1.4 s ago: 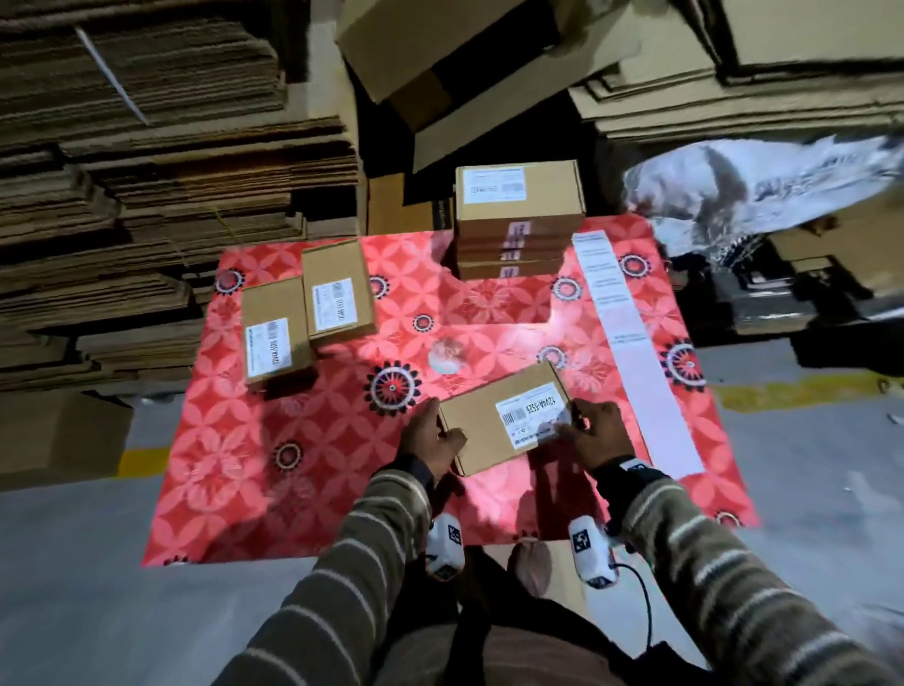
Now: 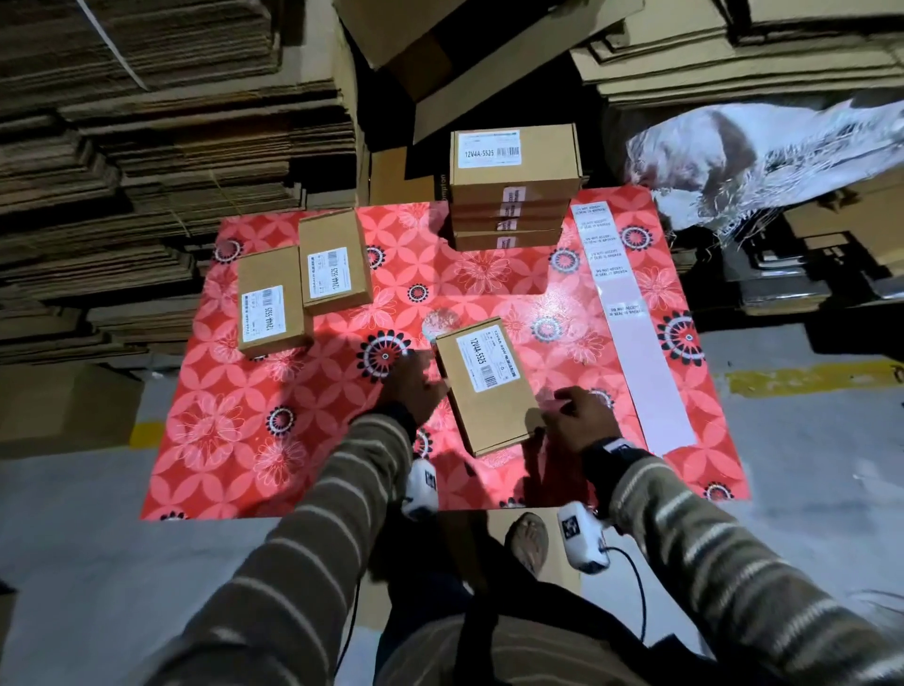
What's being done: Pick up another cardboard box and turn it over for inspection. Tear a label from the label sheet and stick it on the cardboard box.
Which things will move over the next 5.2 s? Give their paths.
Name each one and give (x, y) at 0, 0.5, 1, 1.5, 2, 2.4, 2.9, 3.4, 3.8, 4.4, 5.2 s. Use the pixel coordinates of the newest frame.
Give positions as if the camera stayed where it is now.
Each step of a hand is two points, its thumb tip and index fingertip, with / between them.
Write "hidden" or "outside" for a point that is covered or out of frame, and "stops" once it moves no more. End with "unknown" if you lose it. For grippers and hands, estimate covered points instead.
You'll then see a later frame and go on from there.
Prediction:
small cardboard box with barcode label: (487, 385) (500, 376) (503, 373) (514, 313) (517, 356) (514, 368) (516, 366) (501, 371) (493, 374) (496, 370) (505, 332)
left hand: (445, 385)/(436, 360) (455, 368)/(443, 342) (459, 395)/(453, 356) (444, 300)/(444, 308) (457, 389)/(452, 370) (465, 405)/(458, 384) (472, 371)/(452, 345) (477, 348)/(463, 308) (459, 361)/(443, 327) (476, 349)/(461, 310) (610, 350)/(594, 297)
right hand: (545, 412)/(556, 397) (546, 403)/(554, 380) (554, 392)/(563, 349) (582, 306)/(584, 299) (580, 380)/(579, 360) (569, 406)/(571, 374) (573, 381)/(574, 356) (551, 422)/(549, 418) (549, 406)/(549, 398) (571, 417)/(566, 409) (652, 320)/(654, 305)

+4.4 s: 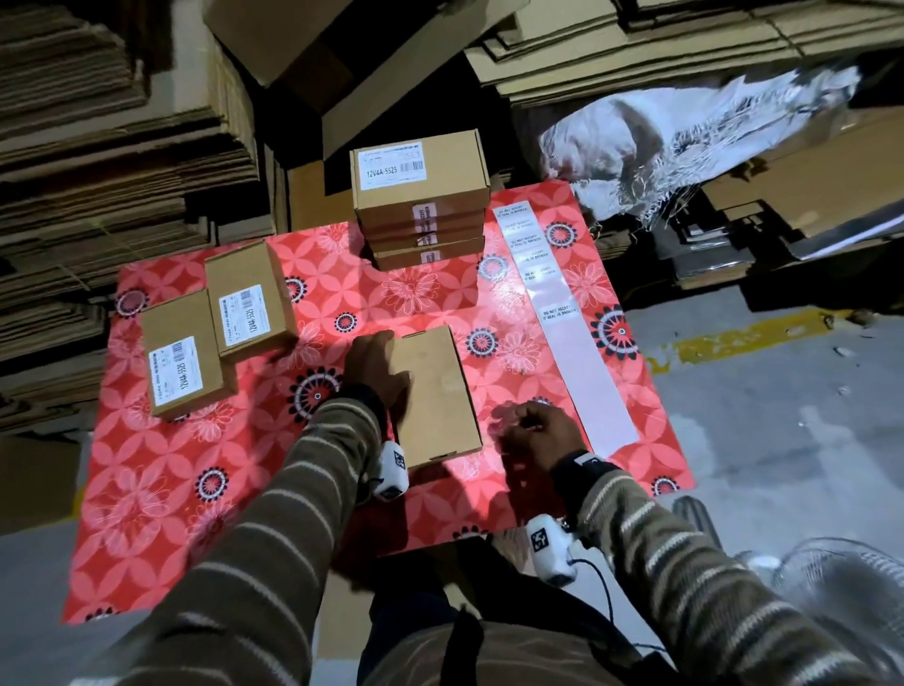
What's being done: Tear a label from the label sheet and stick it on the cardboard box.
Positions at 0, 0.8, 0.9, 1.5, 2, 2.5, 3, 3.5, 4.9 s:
small cardboard box with barcode label: (432, 396) (432, 360) (432, 360) (432, 360) (432, 360) (432, 360) (432, 396) stops
small white seal label: (555, 311) (555, 311) (555, 311) (557, 312) (574, 316) (575, 326) (492, 366) (472, 382) (460, 387)
left hand: (410, 376)/(390, 336) (546, 356)/(524, 303) (546, 356)/(524, 300) (549, 359)/(534, 300) (548, 359)/(535, 301) (509, 338)/(489, 303) (444, 416)/(424, 353) (445, 429)/(423, 363) (439, 426)/(441, 375)
right hand: (512, 436)/(506, 429) (583, 320)/(584, 303) (580, 319)/(581, 302) (578, 305)/(575, 303) (592, 309)/(595, 311) (599, 324)/(604, 320) (512, 369)/(518, 359) (490, 388)/(491, 380) (484, 386)/(480, 384)

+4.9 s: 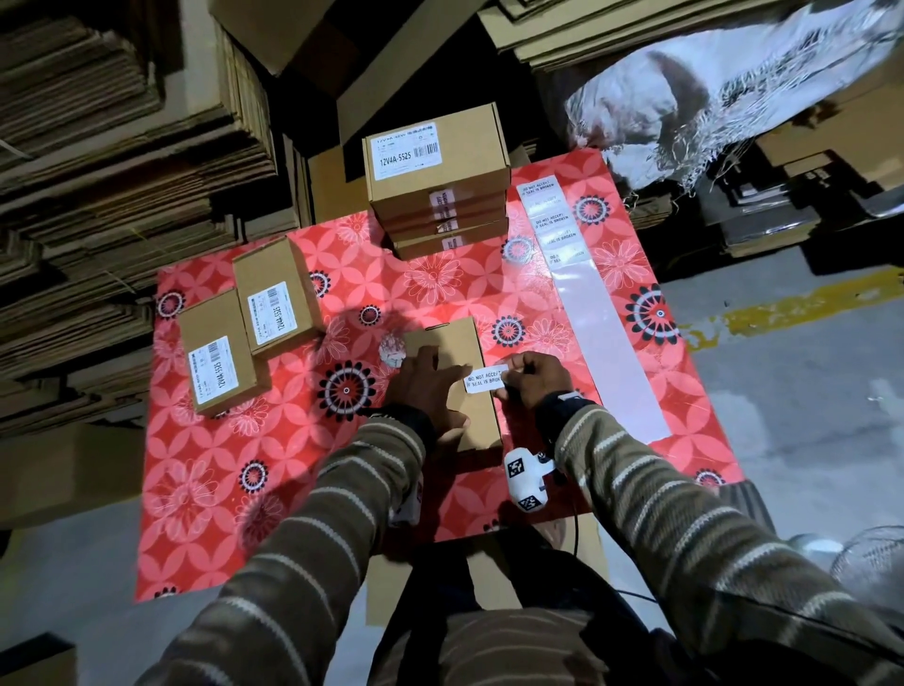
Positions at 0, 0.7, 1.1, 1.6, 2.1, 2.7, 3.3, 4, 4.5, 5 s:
left hand: (465, 420)/(465, 368) (468, 391)/(464, 373) (469, 394)/(462, 373) (470, 392)/(460, 371) (464, 375)/(460, 374) (470, 389)/(461, 374) (468, 389)/(459, 374) (470, 387)/(456, 375) (455, 396)/(458, 375) (451, 398)/(456, 358)
right hand: (510, 378)/(506, 376) (502, 379)/(499, 376) (506, 380)/(503, 379) (495, 384)/(491, 382) (502, 382)/(500, 379) (498, 380)/(500, 381) (503, 385)/(495, 383) (479, 382)/(487, 406) (467, 386)/(484, 389) (465, 390)/(484, 396)

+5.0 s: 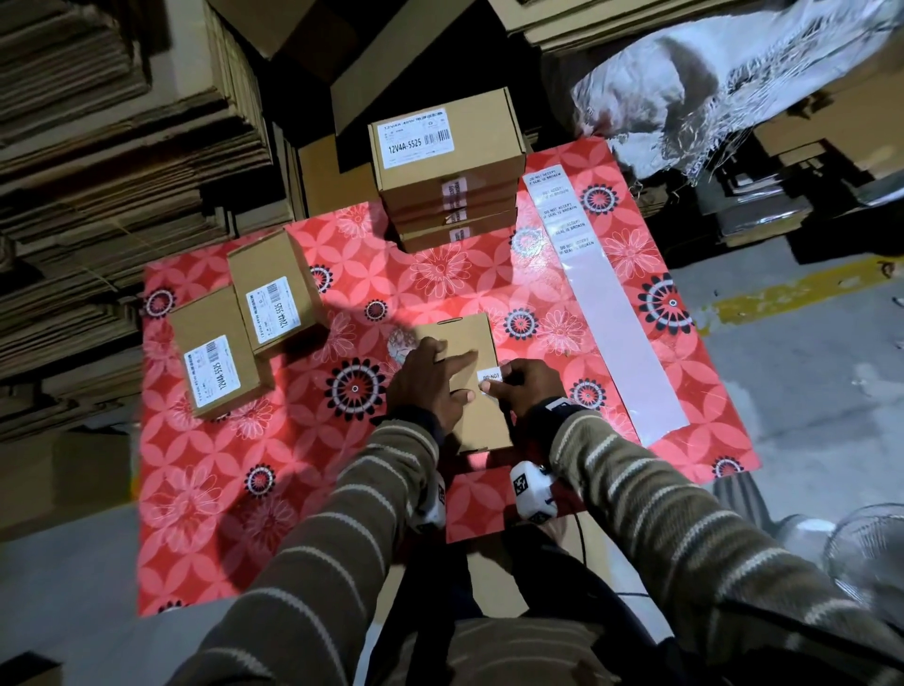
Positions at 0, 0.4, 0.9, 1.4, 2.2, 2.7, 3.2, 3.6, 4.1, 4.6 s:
small cardboard box with barcode label: (462, 385) (465, 384) (465, 384) (466, 386) (459, 387) (462, 396) (459, 402) (456, 361) (471, 377) (477, 402)
small white seal label: (489, 378) (490, 380) (488, 380) (487, 381) (485, 383) (467, 366) (462, 371) (459, 334) (475, 375) (486, 440)
left hand: (467, 393)/(470, 352) (476, 382)/(472, 356) (476, 383)/(471, 360) (476, 384)/(470, 361) (453, 363)/(450, 315) (431, 400)/(396, 381) (411, 385)/(391, 384) (400, 349)/(384, 347) (404, 386)/(389, 396) (427, 454)/(414, 420)
right hand: (481, 384)/(501, 390) (499, 364)/(507, 390) (493, 377)/(496, 383) (495, 378)/(493, 389) (502, 435)/(511, 427) (533, 377)/(522, 359) (519, 375)/(524, 364) (521, 330)/(525, 313) (543, 365)/(553, 353) (548, 427)/(545, 394)

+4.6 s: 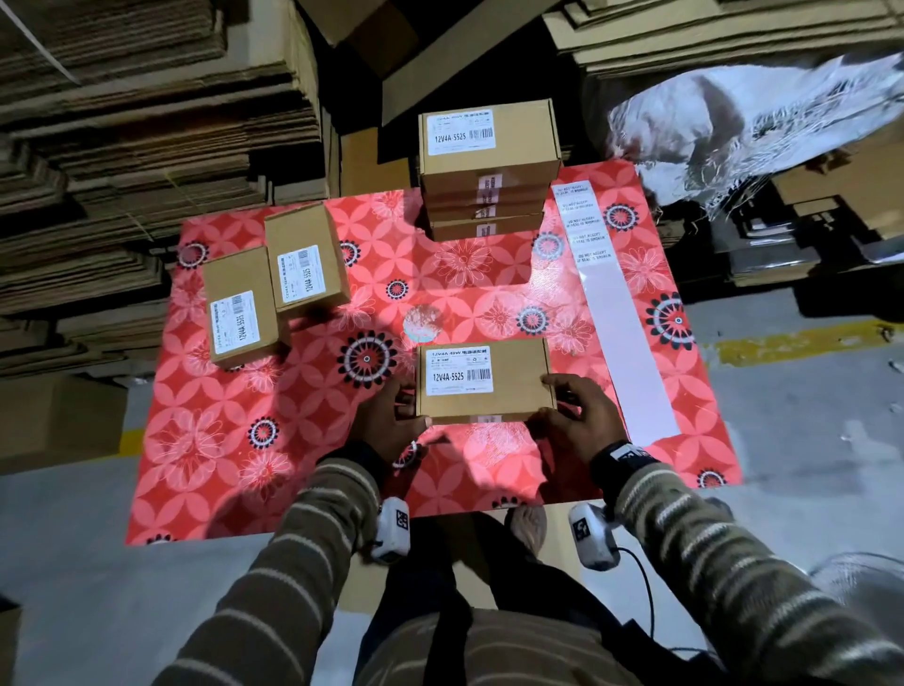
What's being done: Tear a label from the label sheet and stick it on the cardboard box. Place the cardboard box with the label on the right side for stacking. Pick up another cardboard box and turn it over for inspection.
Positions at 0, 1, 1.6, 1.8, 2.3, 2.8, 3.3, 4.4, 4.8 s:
small cardboard box with barcode label: (484, 380) (485, 374) (493, 187) (487, 143) (489, 114) stops
small cardboard box with barcode label: (244, 307) (244, 307) (244, 307) (244, 307) (244, 307) (244, 307) (244, 307) (253, 306) (259, 296)
small white seal label: (487, 419) hidden hidden (493, 191) (496, 153) stops
left hand: (429, 424)/(422, 391) (444, 399)/(421, 343) (435, 208)/(416, 156) (440, 178)/(420, 132) (442, 142)/(426, 105) (441, 147)/(425, 105) (306, 264)/(292, 240) (230, 353)/(220, 319) (239, 359)/(216, 318)
right hand: (547, 416)/(548, 385) (532, 393)/(543, 347) (549, 208)/(565, 158) (544, 163)/(552, 121) (548, 123)/(550, 95) (546, 121)/(549, 96) (402, 208)/(398, 196) (263, 338)/(251, 312) (279, 345)/(264, 312)

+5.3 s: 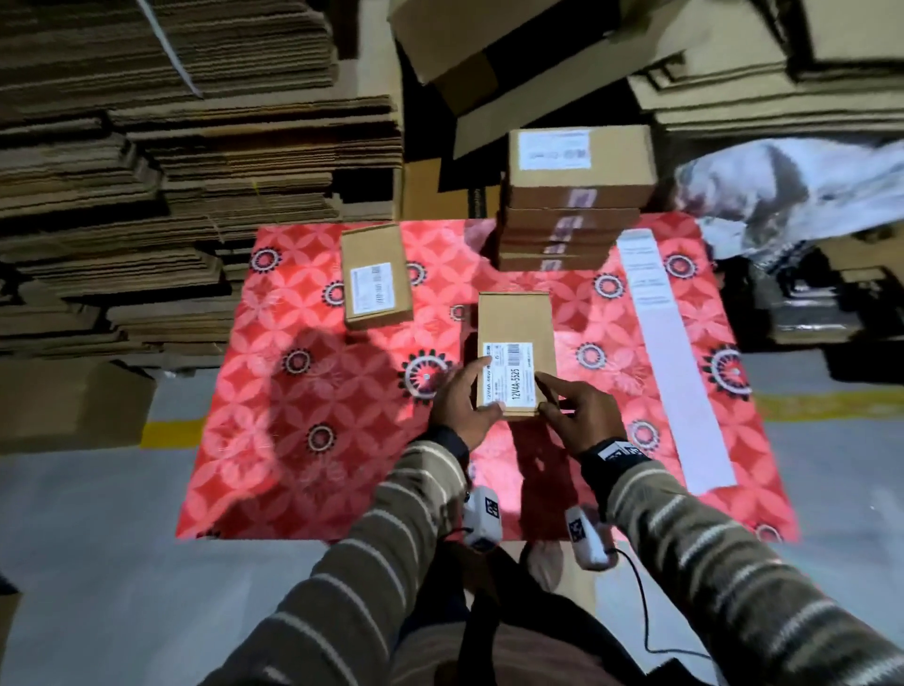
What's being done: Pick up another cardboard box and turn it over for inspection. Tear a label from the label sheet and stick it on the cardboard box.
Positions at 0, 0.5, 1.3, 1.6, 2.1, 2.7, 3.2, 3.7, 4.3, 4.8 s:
small cardboard box with barcode label: (516, 352) (552, 387) (553, 377) (560, 369) (547, 376) (571, 390) (573, 393) (567, 388) (538, 384) (542, 372)
left hand: (501, 411)/(492, 366) (535, 442)/(527, 396) (543, 419)/(524, 382) (537, 374)/(512, 352) (514, 358)/(502, 348) (519, 416)/(504, 417) (508, 379)/(497, 353) (517, 410)/(517, 372) (520, 434)/(506, 383) (581, 395)/(565, 357)
right hand: (543, 411)/(537, 374) (588, 446)/(575, 407) (590, 408)/(590, 368) (597, 402)/(595, 368) (592, 418)/(591, 379) (602, 446)/(598, 409) (644, 422)/(650, 421) (614, 400)/(617, 380) (587, 396)/(583, 365) (668, 408)/(669, 381)

